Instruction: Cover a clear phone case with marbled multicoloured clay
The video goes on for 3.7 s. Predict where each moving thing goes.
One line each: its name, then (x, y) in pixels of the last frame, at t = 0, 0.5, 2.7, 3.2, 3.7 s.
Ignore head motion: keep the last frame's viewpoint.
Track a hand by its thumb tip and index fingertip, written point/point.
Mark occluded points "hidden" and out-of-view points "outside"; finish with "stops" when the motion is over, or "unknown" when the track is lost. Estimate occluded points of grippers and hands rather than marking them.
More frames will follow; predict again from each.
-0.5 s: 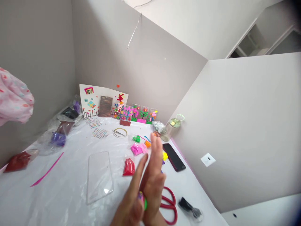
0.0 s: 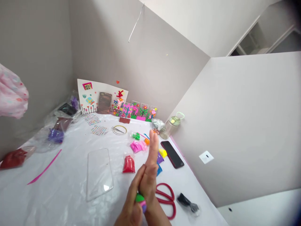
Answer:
marbled multicoloured clay lump: (141, 202) (134, 199) hidden (109, 173) (120, 162)
left hand: (127, 183)/(136, 161) (140, 201)/(140, 173) (92, 165)/(115, 153) (93, 158)/(127, 160) (103, 168)/(126, 162)
right hand: (154, 169)/(156, 140) (154, 157)/(152, 138) outside/(64, 182) (92, 182)/(108, 147) (115, 162)/(122, 138)

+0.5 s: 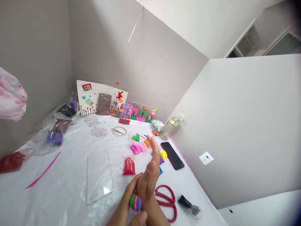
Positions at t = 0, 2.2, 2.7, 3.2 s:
marbled multicoloured clay lump: (135, 203) hidden (109, 176) (121, 164)
left hand: (141, 204)/(141, 175) (92, 168)/(115, 155) (93, 161)/(128, 163) (103, 171)/(127, 164)
right hand: (156, 159)/(153, 139) outside/(64, 186) (92, 186)/(109, 149) (116, 164)/(123, 140)

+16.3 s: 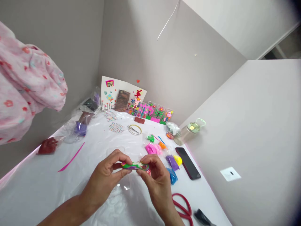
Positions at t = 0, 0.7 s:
marbled multicoloured clay lump: (135, 166) (146, 157)
left hand: (132, 168)/(131, 167) (125, 152)/(126, 148)
right hand: (138, 169)/(143, 165) (154, 156)/(150, 159)

